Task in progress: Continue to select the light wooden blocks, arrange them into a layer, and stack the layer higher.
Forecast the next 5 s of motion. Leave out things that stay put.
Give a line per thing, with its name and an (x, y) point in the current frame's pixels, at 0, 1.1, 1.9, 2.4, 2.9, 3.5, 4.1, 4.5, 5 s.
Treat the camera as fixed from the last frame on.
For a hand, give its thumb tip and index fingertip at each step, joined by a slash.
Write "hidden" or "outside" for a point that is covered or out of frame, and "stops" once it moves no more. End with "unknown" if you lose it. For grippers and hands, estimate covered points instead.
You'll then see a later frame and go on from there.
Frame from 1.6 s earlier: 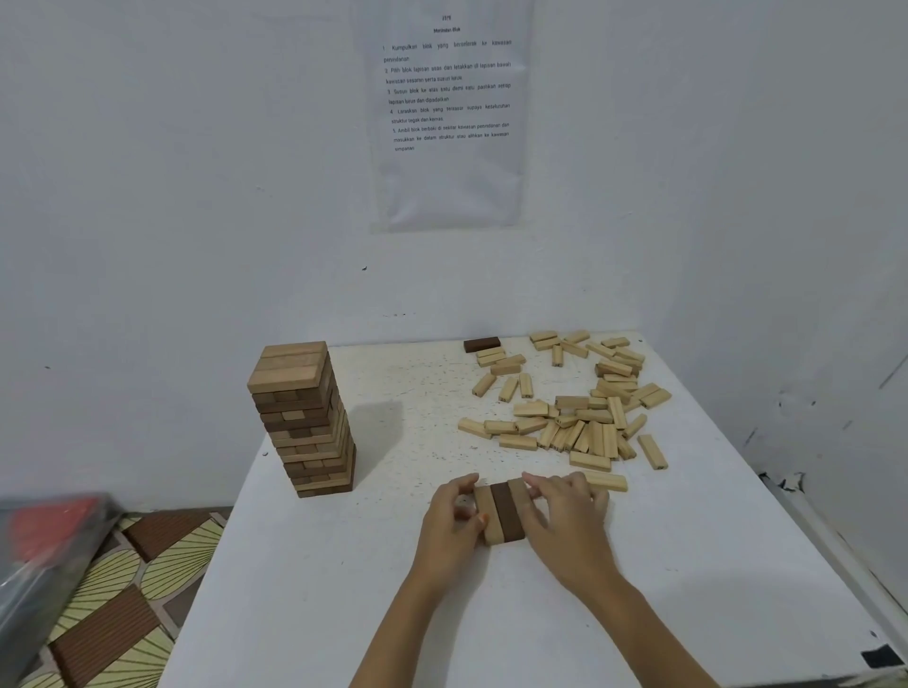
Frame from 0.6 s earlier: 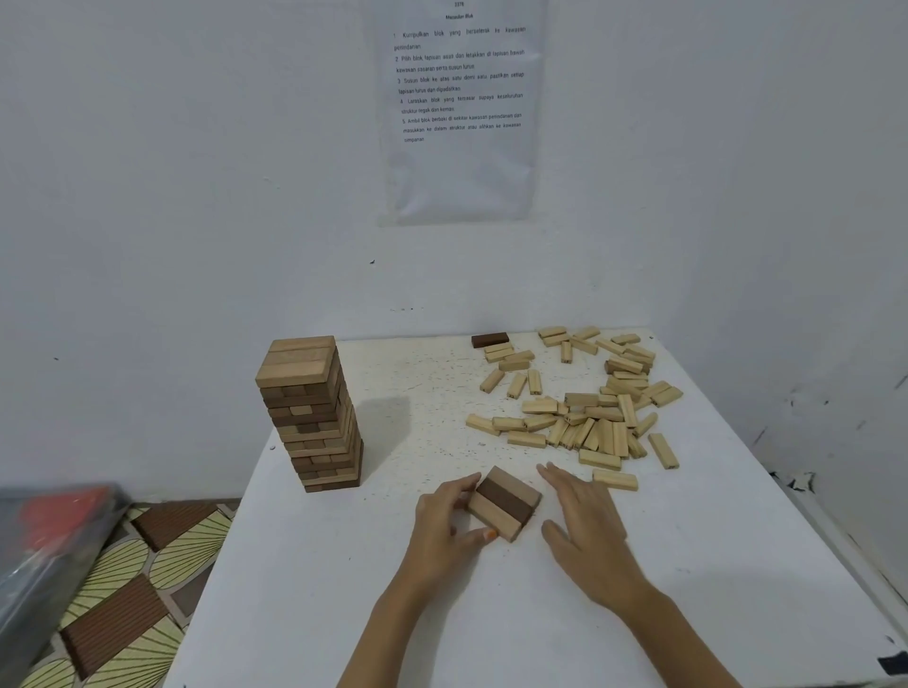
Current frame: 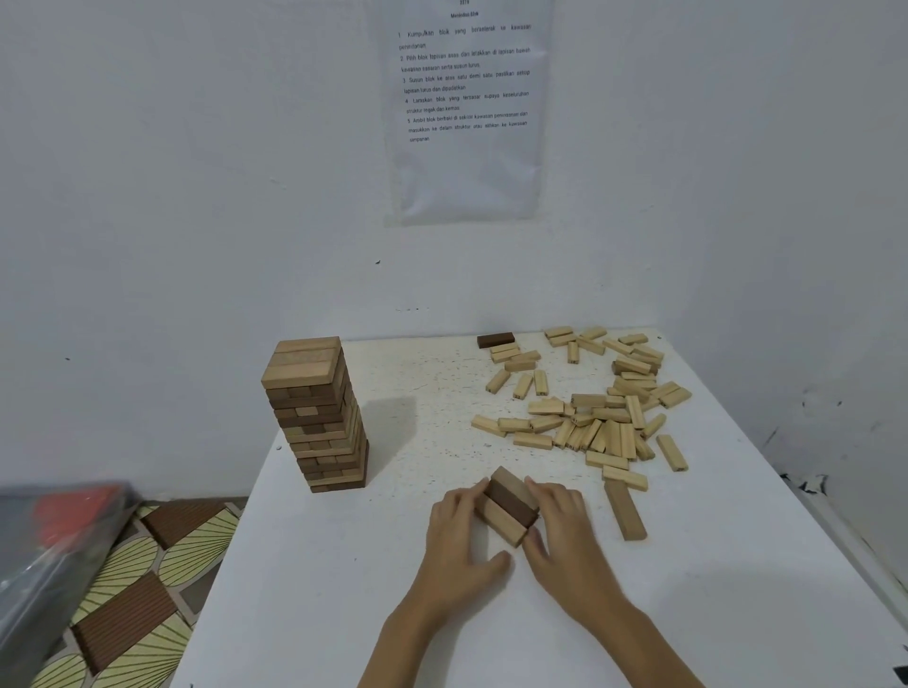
three-block wooden layer with dark middle block: (508, 505) (509, 498) (507, 506) (508, 506) (507, 508) (505, 510) (415, 401) (305, 342) (292, 347)
left hand: (510, 549)/(491, 473) (500, 538)/(491, 458) (506, 545)/(491, 459) (506, 543)/(491, 460) (503, 547)/(490, 462) (503, 549)/(488, 460) (412, 443)/(405, 323) (299, 372)/(291, 274) (280, 375)/(280, 295)
right hand: (529, 522)/(524, 471) (517, 527)/(509, 447) (508, 540)/(511, 447) (508, 539)/(509, 450) (509, 540)/(508, 459) (509, 548)/(508, 466) (424, 447)/(423, 338) (308, 382)/(316, 286) (285, 373)/(299, 297)

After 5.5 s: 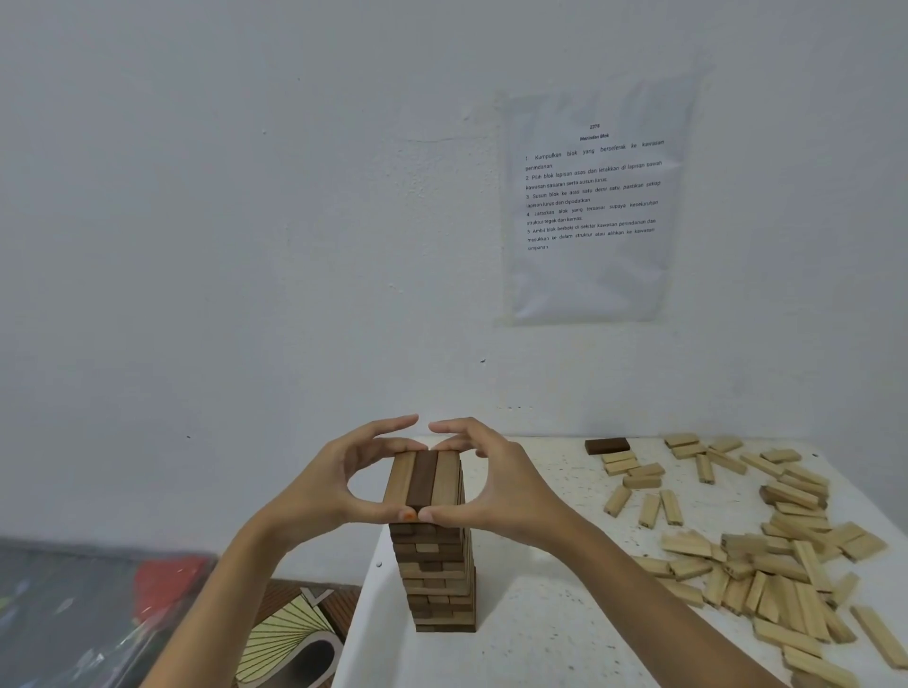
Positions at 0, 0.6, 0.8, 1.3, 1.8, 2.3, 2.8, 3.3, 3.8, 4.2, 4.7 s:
dark brown wooden block: (606, 445) (606, 445) (606, 445) (606, 445) (606, 445) (606, 445) (606, 445) (606, 445) (621, 443) (612, 447) (704, 437)
left hand: (413, 512)/(413, 421) (411, 518)/(419, 427) (413, 515)/(418, 430) (416, 518)/(419, 434) (406, 471)/(391, 401) (562, 450)/(575, 423) (711, 586)/(738, 574) (682, 538)/(704, 532) (623, 459)/(630, 440) (613, 441)/(611, 435) (714, 433)/(718, 433)
right hand: (418, 513)/(430, 426) (420, 513)/(432, 428) (420, 511)/(431, 427) (419, 512)/(429, 427) (431, 507)/(451, 413) (628, 482)/(608, 469) (777, 669)/(810, 640) (761, 569)/(740, 553) (731, 474)/(727, 488) (779, 478)/(757, 475) (767, 491)/(757, 480)

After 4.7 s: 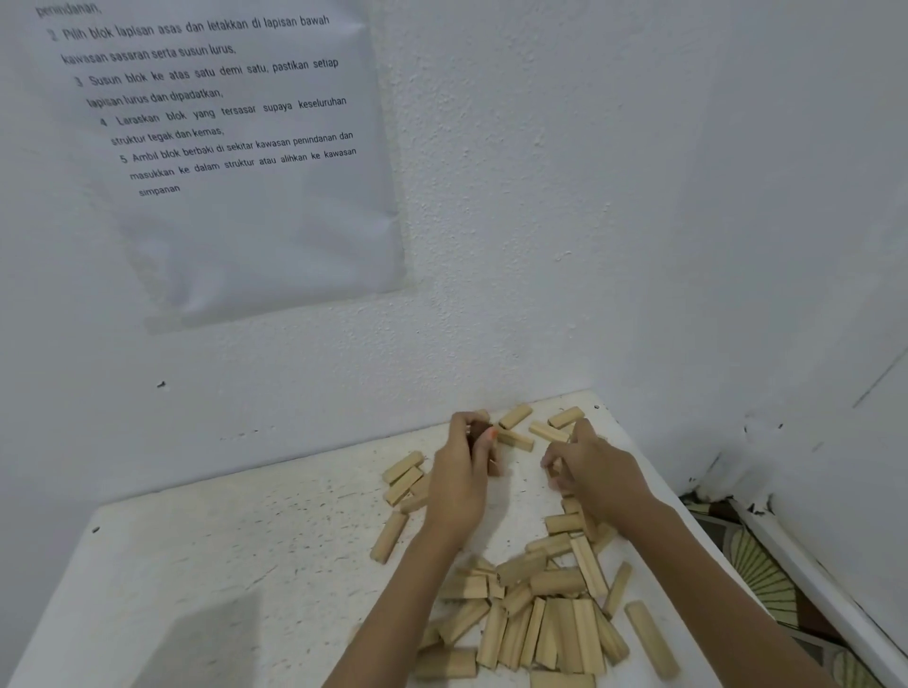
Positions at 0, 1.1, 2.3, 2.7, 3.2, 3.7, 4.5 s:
dark brown wooden block: (480, 431) outside outside outside outside outside outside
left hand: (488, 426)/(492, 426) (375, 678)/(415, 650) outside outside outside outside outside
right hand: (550, 471)/(543, 457) outside/(439, 651) outside outside outside outside outside

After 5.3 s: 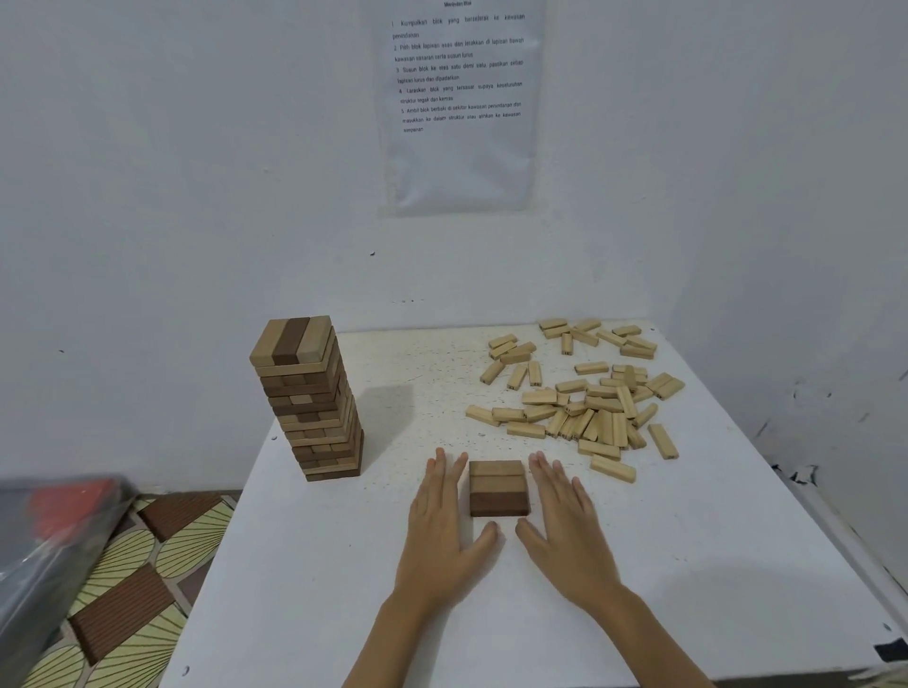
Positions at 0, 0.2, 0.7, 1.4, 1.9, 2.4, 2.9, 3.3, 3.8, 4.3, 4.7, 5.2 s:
dark brown wooden block: (499, 504) (499, 503) (498, 502) (499, 502) (499, 503) (494, 503) (495, 502) (495, 503) (495, 502) (495, 504) (479, 461) (338, 358)
tan wooden block: (498, 468) (497, 467) (497, 466) (497, 466) (496, 466) (495, 467) (495, 466) (496, 466) (495, 466) (495, 468) (477, 423) (343, 319)
tan wooden block: (498, 484) (499, 484) (498, 484) (498, 482) (498, 483) (495, 484) (495, 483) (496, 484) (495, 483) (495, 485) (478, 440) (340, 337)
left hand: (497, 517)/(469, 449) (491, 512)/(483, 472) (488, 510)/(477, 483) (488, 508)/(476, 472) (495, 518)/(449, 440) (490, 513)/(460, 457) (492, 513)/(464, 445) (489, 509)/(491, 463) (491, 508)/(488, 488) (494, 518)/(478, 455) (475, 475)/(451, 405) (322, 363)/(287, 295)
right hand: (517, 511)/(529, 451) (513, 513)/(510, 471) (506, 510)/(503, 465) (507, 515)/(506, 482) (517, 519)/(540, 441) (519, 510)/(532, 477) (516, 516)/(522, 465) (511, 519)/(517, 476) (511, 511)/(507, 471) (508, 517)/(501, 459) (499, 481)/(487, 419) (362, 380)/(360, 320)

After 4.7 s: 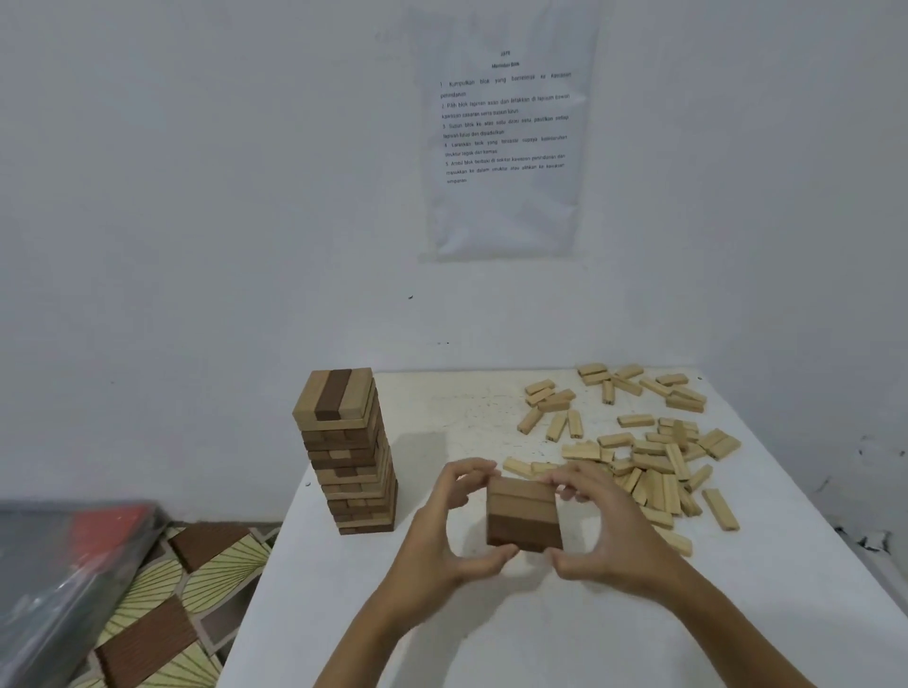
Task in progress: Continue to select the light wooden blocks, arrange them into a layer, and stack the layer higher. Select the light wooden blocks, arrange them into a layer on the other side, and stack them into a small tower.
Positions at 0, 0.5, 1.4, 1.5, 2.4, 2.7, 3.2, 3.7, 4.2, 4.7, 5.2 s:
dark brown wooden block: (524, 533) (383, 426) (323, 392) (322, 392) (329, 395) (330, 395) (319, 395) (319, 395) (319, 395) hidden hidden
tan wooden block: (521, 489) (388, 382) (330, 360) (330, 361) (333, 365) (333, 365) (330, 365) (330, 365) (330, 365) hidden hidden
tan wooden block: (522, 509) (386, 403) (326, 374) (326, 375) (330, 378) (330, 377) (325, 378) (325, 378) (325, 378) hidden hidden
left hand: (519, 549)/(494, 468) (367, 432)/(335, 360) (303, 394)/(282, 344) (303, 394)/(282, 344) (297, 389)/(301, 360) (300, 386)/(307, 360) (278, 378)/(271, 342) (392, 369)/(407, 327) (552, 432)/(538, 409) (584, 413)/(533, 385) (597, 392)/(576, 366)
right hand: (545, 557)/(530, 484) (406, 448)/(404, 381) (335, 405)/(340, 333) (337, 404)/(342, 334) (338, 406)/(374, 350) (345, 401)/(378, 352) (351, 388)/(374, 343) (462, 378)/(445, 367) (645, 434)/(634, 422) (662, 414)/(679, 395) (635, 375)/(640, 357)

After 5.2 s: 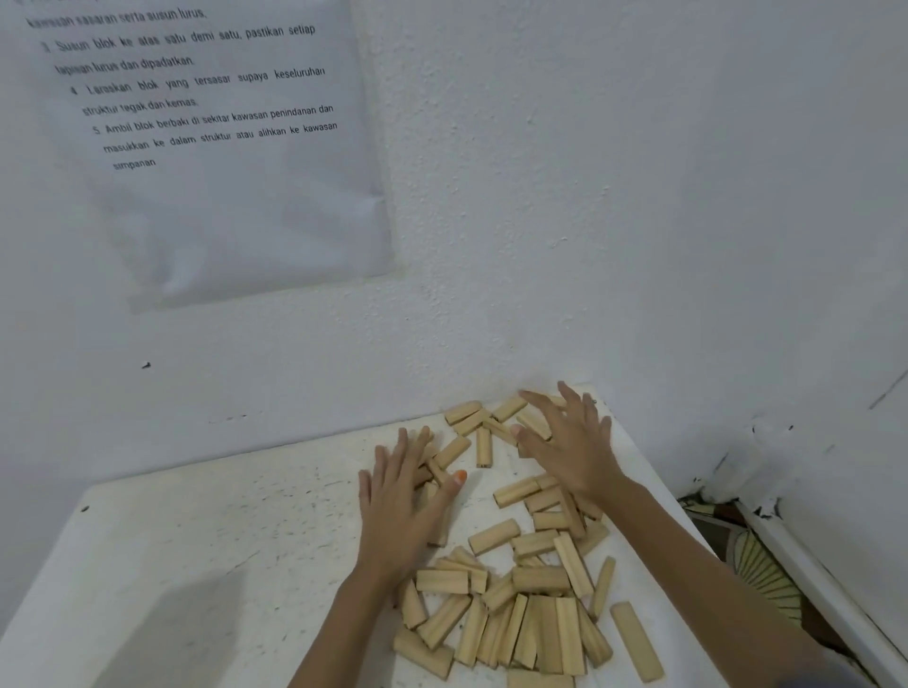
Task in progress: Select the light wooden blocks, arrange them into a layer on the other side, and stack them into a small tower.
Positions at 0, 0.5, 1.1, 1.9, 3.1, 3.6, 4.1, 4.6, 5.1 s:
pile of light wooden blocks: (511, 550) (507, 549) (516, 578) (566, 663) outside outside outside stops
small light wooden block: hidden hidden hidden hidden (598, 567) (606, 577) (606, 577) (593, 545) (673, 597)
small light wooden block: hidden hidden hidden hidden hidden (558, 623) (558, 623) (556, 593) (553, 598)
left hand: (458, 478)/(434, 426) (485, 461)/(468, 414) (473, 518)/(471, 463) (508, 617)/(488, 526) outside/(558, 589) outside/(584, 636) (526, 630)/(529, 591) (554, 585)/(559, 557) (557, 582)/(550, 570)
right hand: (515, 424)/(520, 391) (490, 433)/(491, 409) (505, 484)/(489, 460) (598, 553)/(574, 507) (636, 620)/(610, 582) (700, 672)/(664, 629) (702, 585)/(677, 565) (580, 534)/(586, 505) (638, 554)/(622, 548)

